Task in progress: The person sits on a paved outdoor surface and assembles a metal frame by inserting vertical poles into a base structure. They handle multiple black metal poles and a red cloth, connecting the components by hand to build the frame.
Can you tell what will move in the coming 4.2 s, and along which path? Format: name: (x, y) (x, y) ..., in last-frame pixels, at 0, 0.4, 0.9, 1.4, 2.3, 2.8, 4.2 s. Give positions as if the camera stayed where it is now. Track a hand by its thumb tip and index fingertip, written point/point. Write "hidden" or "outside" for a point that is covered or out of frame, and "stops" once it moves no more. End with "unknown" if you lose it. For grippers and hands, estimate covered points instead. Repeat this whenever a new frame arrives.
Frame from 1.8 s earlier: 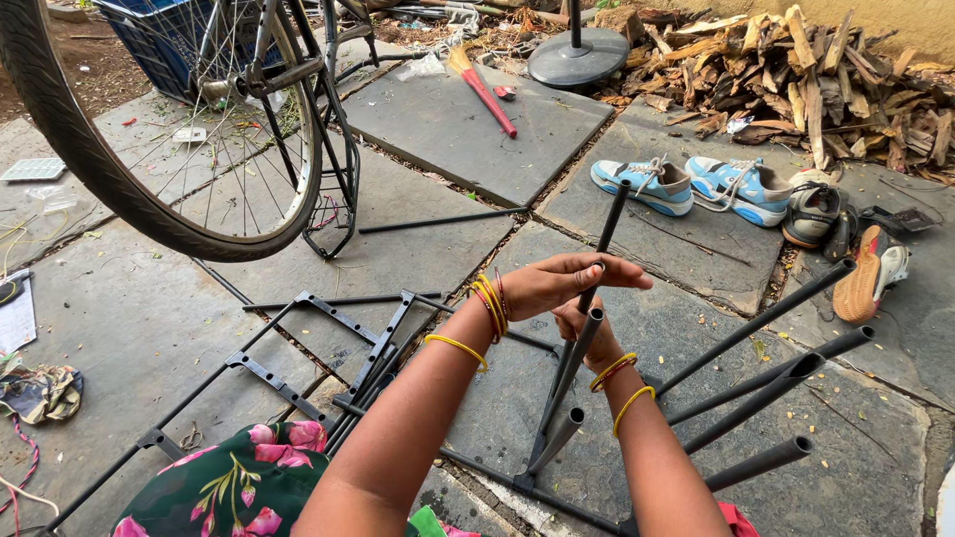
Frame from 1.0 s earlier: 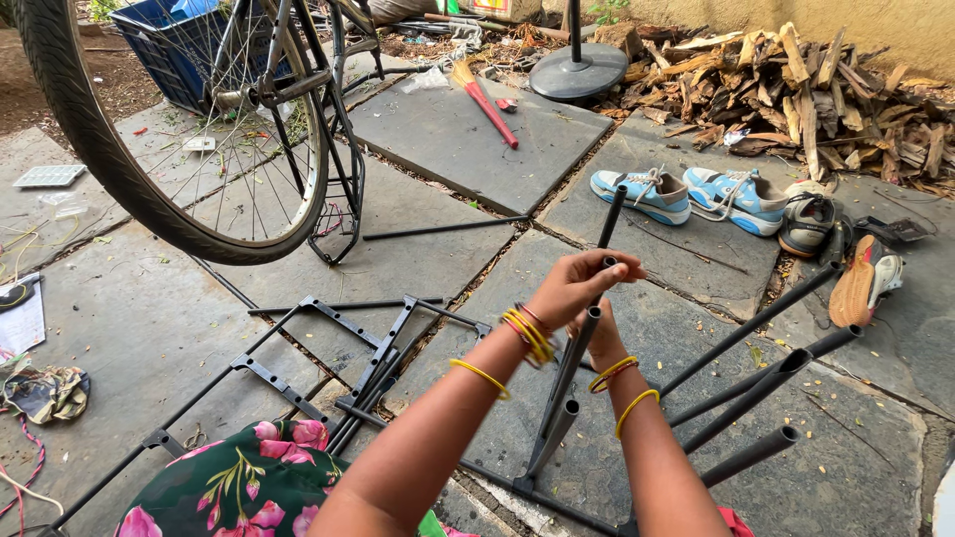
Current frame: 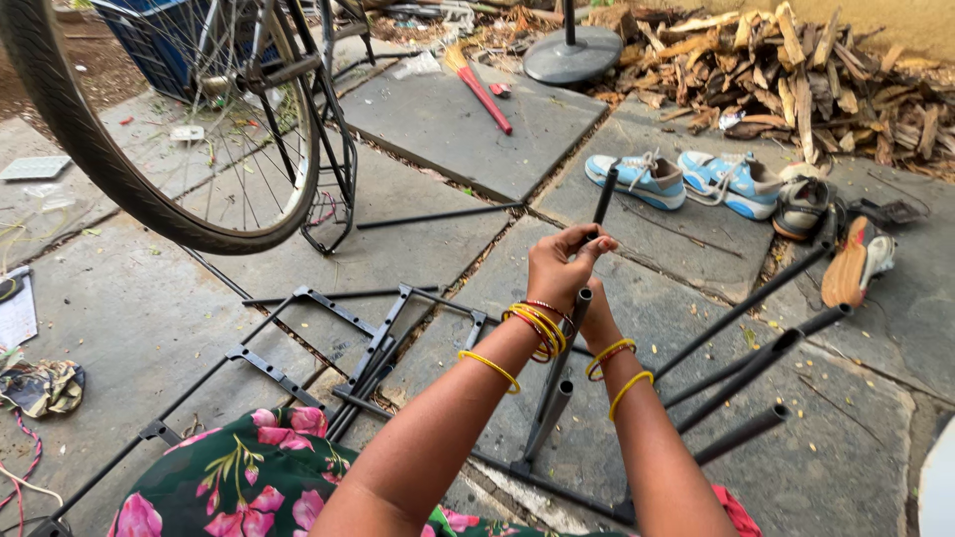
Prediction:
black metal pole: (571, 306) (581, 301) (588, 301) (584, 293) (566, 303) (547, 335) (660, 289)
left hand: (604, 242)/(605, 237) (601, 245)/(611, 223) (547, 257)/(556, 244) (608, 255)/(615, 235) (612, 231)/(584, 257) (540, 227)/(544, 211) (569, 337)/(596, 310)
right hand: (559, 285)/(558, 283) (563, 277)/(568, 274) (582, 233)/(591, 233) (583, 250)/(577, 256) (557, 297)/(569, 286) (596, 303)/(623, 260) (658, 272)/(662, 267)

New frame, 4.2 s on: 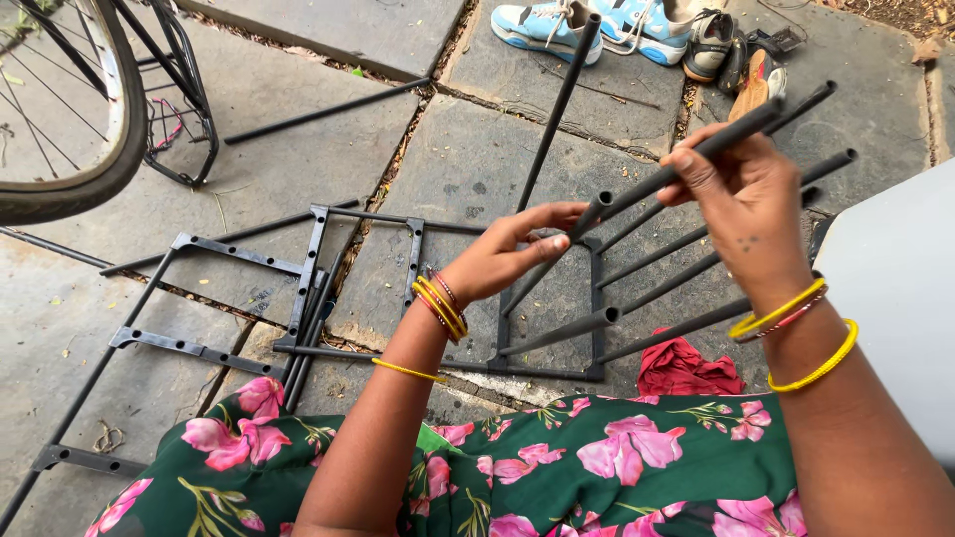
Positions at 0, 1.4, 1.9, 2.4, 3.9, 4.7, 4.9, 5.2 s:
black metal pole: (671, 173) (634, 196) (603, 208) (594, 210) (566, 210) (546, 193) (542, 203) (554, 218)
left hand: (566, 243)/(585, 207) (584, 223)/(591, 205) (564, 207)/(568, 180) (552, 200)/(559, 178) (547, 197)/(553, 179) (571, 200)/(572, 187) (559, 194)/(555, 168) (495, 161)/(493, 145)
right hand: (680, 153)/(677, 146) (642, 178)/(640, 173) (624, 185)/(623, 181) (614, 188)/(617, 186) (577, 186)/(585, 186) (587, 175)/(547, 158) (601, 164)/(592, 154) (627, 186)/(665, 140)

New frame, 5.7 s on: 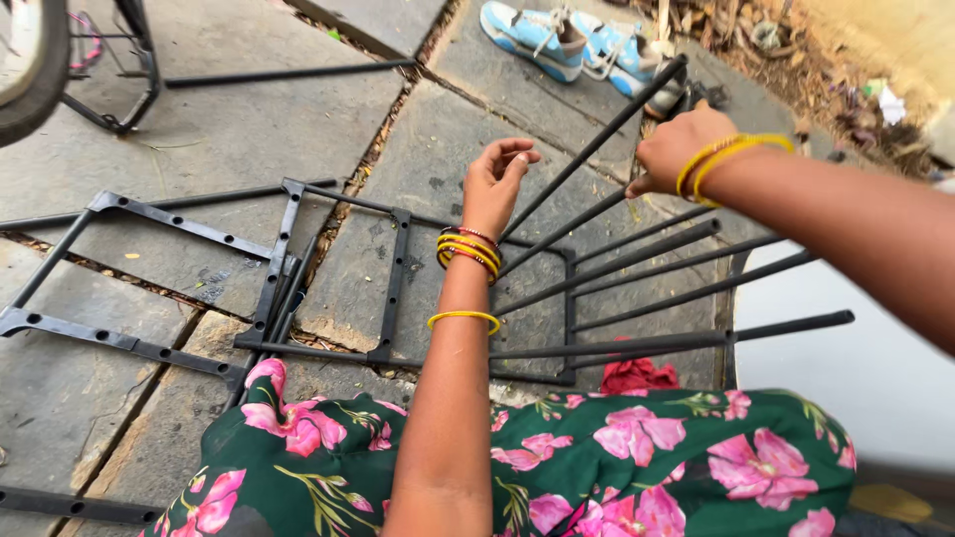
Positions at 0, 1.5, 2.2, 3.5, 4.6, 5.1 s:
black metal pole: (575, 224) (602, 216) (627, 186) stops
left hand: (524, 158)/(529, 148) (510, 169)/(517, 161) (529, 175)/(538, 166) (615, 179)/(620, 152) (593, 188)/(601, 169) (605, 186)/(614, 170)
right hand: (629, 200)/(662, 166) (655, 180)/(663, 152) (886, 129)/(890, 112) (803, 172)/(785, 166) (753, 173)/(759, 212) (815, 191)/(794, 195)

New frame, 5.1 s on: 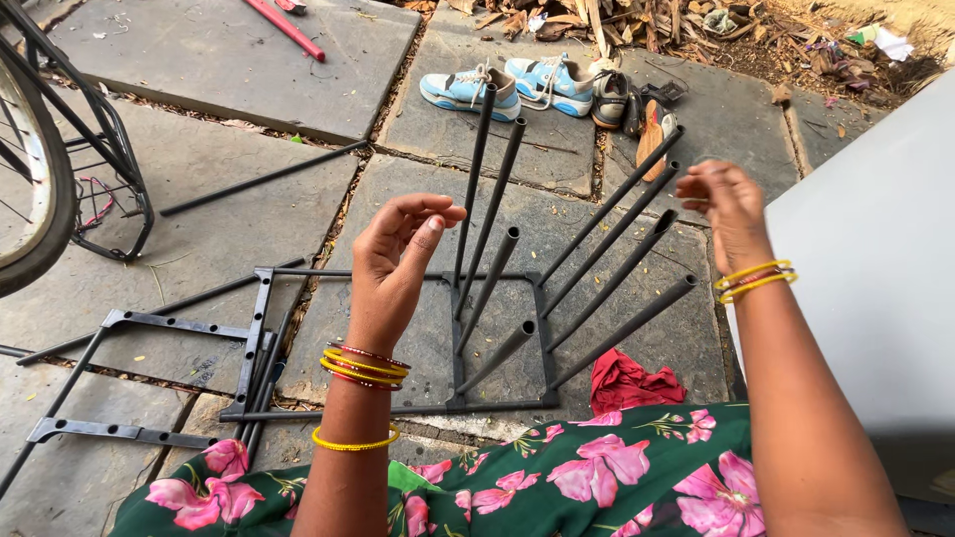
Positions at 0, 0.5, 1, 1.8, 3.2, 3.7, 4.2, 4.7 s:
left hand: (437, 222)/(446, 206) (445, 222)/(454, 207) (468, 226)/(479, 214) (455, 223)/(464, 211) (417, 203)/(421, 185) (279, 422)/(261, 421) (302, 420)/(286, 418) (325, 415)/(310, 414)
right hand: (708, 168)/(696, 175) (651, 216)/(647, 240) (655, 183)/(670, 231) (653, 206)/(654, 217) (690, 229)/(682, 279) (480, 425)/(481, 409) (425, 461)/(429, 450) (468, 455)/(444, 437)

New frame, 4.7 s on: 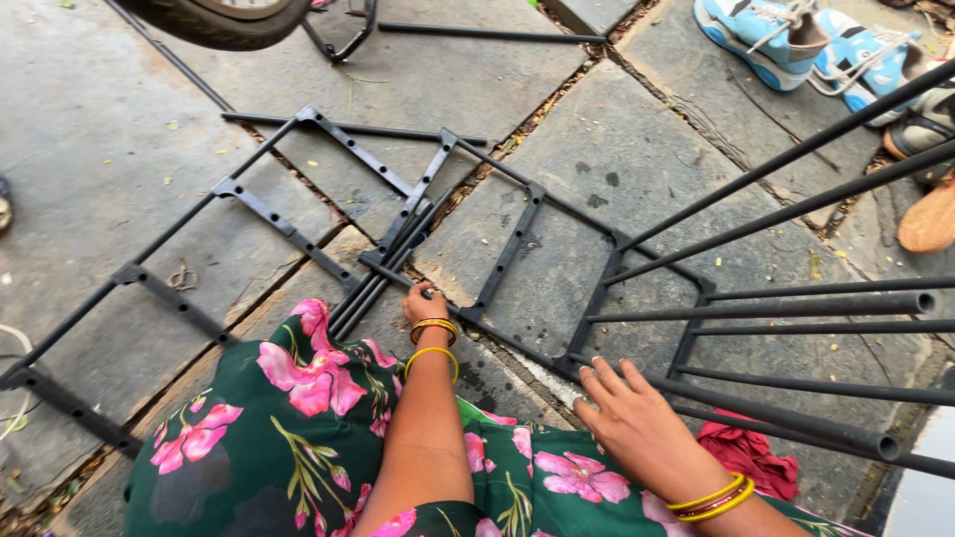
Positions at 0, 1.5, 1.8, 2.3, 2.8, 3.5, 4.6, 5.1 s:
black rack frame with upright poles: (545, 268) (640, 285) (643, 287) stops
black metal pole: hidden (434, 279) (434, 279) (433, 288) (445, 251) (595, 196) (492, 268) (498, 311)
red cloth: (749, 455) (749, 455) (749, 455) (749, 455) (749, 455) hidden (730, 485) (618, 311)
left hand: (438, 293)/(427, 285) (546, 318)/(535, 311) (537, 320)/(525, 310) (477, 269)/(471, 249) (473, 239)/(466, 226) (653, 179)/(635, 187) (517, 253)/(498, 248) (516, 303)/(495, 265)
right hand: (599, 431)/(581, 400) (627, 444)/(619, 419) (626, 447)/(622, 424) (625, 441)/(624, 423) (632, 440)/(635, 419) (670, 378)/(670, 360) (679, 466)/(687, 470) (628, 240)/(634, 228)

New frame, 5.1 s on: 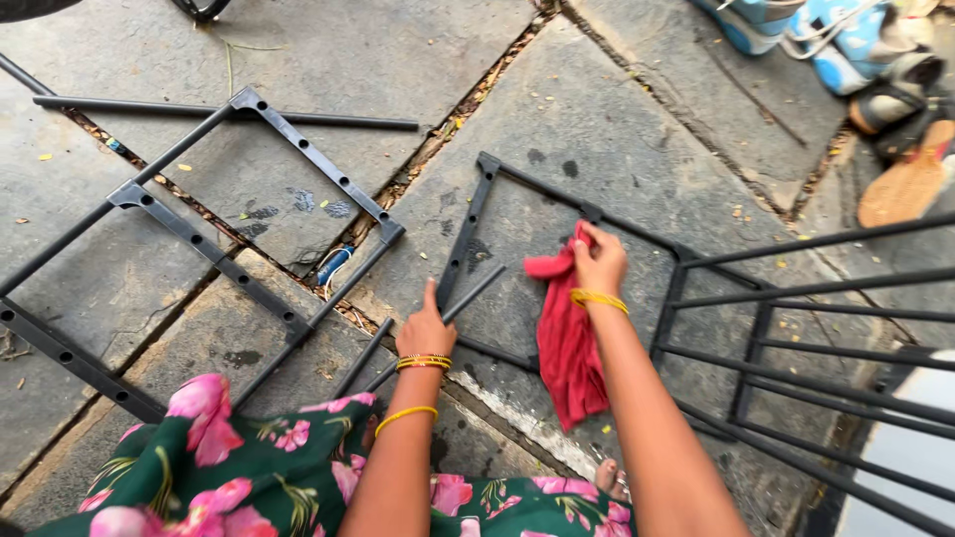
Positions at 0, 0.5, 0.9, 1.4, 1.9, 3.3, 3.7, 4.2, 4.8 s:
black metal pole: (433, 328) (428, 334) (425, 333) (428, 327) (425, 328) (427, 332) (427, 332) (425, 328) (447, 271)
red cloth: (567, 331) (562, 337) (565, 336) (560, 333) (564, 325) (572, 316) (571, 315) (567, 319) (602, 421)
left hand: (452, 323)/(426, 278) (448, 321)/(432, 288) (450, 313)/(431, 313) (450, 312)/(430, 312) (450, 310)/(430, 312) (452, 316)/(431, 317) (452, 316)/(430, 317) (449, 316)/(428, 316) (476, 242)/(460, 237)
right hand: (578, 242)/(584, 228) (555, 242)/(578, 209) (559, 247)/(585, 209) (552, 255)/(570, 252) (568, 232)/(577, 225) (549, 285)/(582, 258) (560, 249)/(586, 228) (540, 304)/(555, 293) (688, 420)/(667, 404)

